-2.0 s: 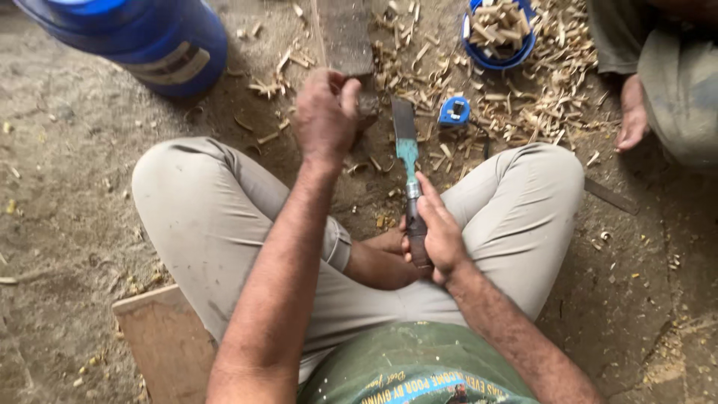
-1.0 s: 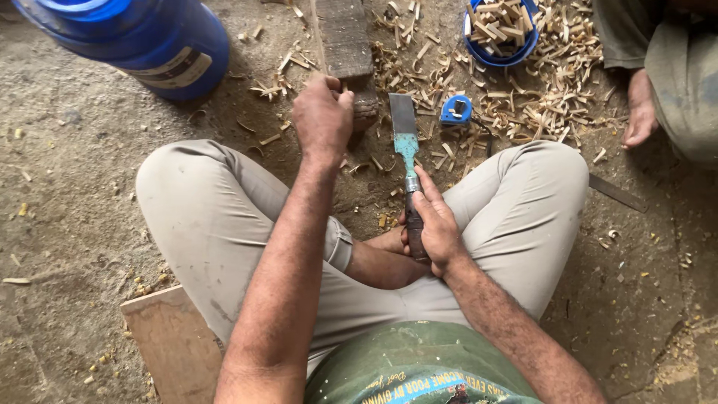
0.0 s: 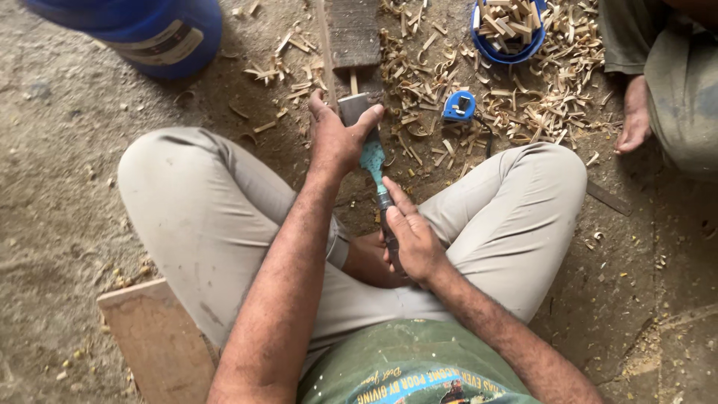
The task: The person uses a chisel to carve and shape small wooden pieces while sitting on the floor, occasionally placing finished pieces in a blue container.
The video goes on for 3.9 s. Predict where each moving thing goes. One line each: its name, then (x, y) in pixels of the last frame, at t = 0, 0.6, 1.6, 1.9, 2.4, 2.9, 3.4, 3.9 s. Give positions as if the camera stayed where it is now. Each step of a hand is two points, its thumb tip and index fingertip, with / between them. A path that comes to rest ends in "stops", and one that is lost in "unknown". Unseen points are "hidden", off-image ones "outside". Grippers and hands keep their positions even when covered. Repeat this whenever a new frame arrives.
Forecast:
chisel with teal blade and dark handle: (379, 183) (374, 186) (422, 200) (421, 208) (415, 217) (430, 221) (422, 211) (416, 224)
left hand: (383, 109)/(314, 89) (378, 95)/(317, 65) (380, 123)/(363, 110) (405, 156)/(402, 137) (480, 210)/(483, 195) (487, 220)/(485, 208) (400, 199)/(400, 184) (346, 177)/(338, 159)
right hand: (392, 212)/(387, 181) (385, 204)/(382, 173) (434, 221)/(437, 191) (430, 227)/(424, 195) (427, 223)/(412, 202) (436, 234)/(437, 202) (426, 230)/(426, 203) (420, 242)/(426, 211)

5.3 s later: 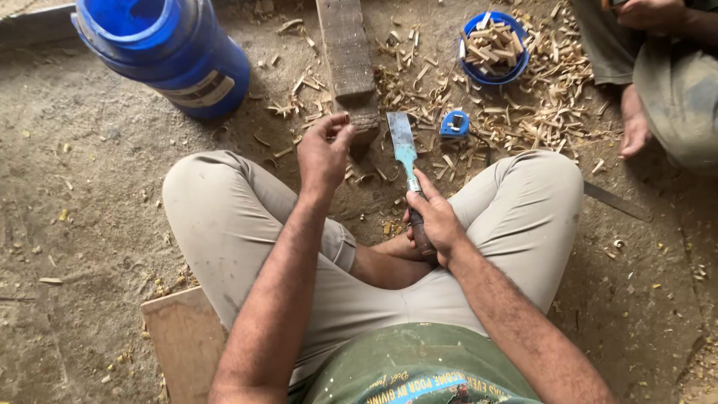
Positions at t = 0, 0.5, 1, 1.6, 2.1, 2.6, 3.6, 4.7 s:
chisel with teal blade and dark handle: (412, 180) (411, 175) (382, 192) (370, 185) (367, 199) (372, 185) (413, 203) (414, 203)
small thin wooden peg: hidden hidden (347, 110) (346, 115) (346, 119) (346, 109) hidden (349, 129)
left hand: (351, 130)/(345, 120) (353, 107)/(344, 109) (358, 121)/(317, 114) (365, 117)/(316, 109) (358, 129)/(310, 128) (367, 124)/(315, 120) (358, 122)/(340, 125) (360, 137)/(349, 138)
right hand: (411, 196)/(416, 171) (412, 190)/(416, 168) (394, 214)/(389, 188) (378, 200)/(374, 176) (379, 220)/(372, 193) (383, 205)/(378, 181) (425, 217)/(423, 193) (424, 218)/(422, 196)

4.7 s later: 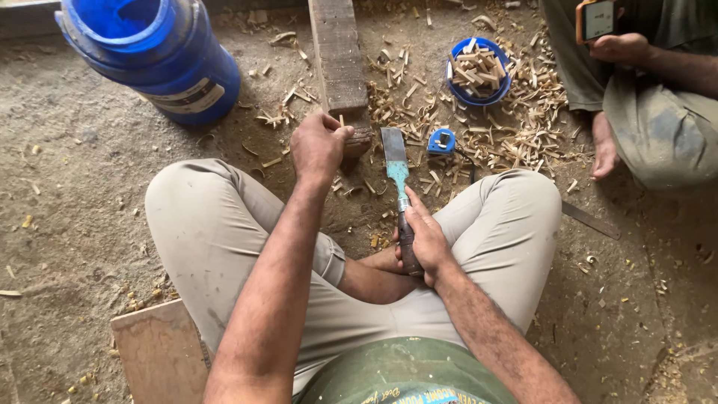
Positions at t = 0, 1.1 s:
chisel with teal blade and dark handle: (402, 196) (370, 196)
left hand: (352, 130)/(340, 130) (369, 134)/(307, 118)
right hand: (411, 210)/(409, 189) (382, 216)/(377, 191)

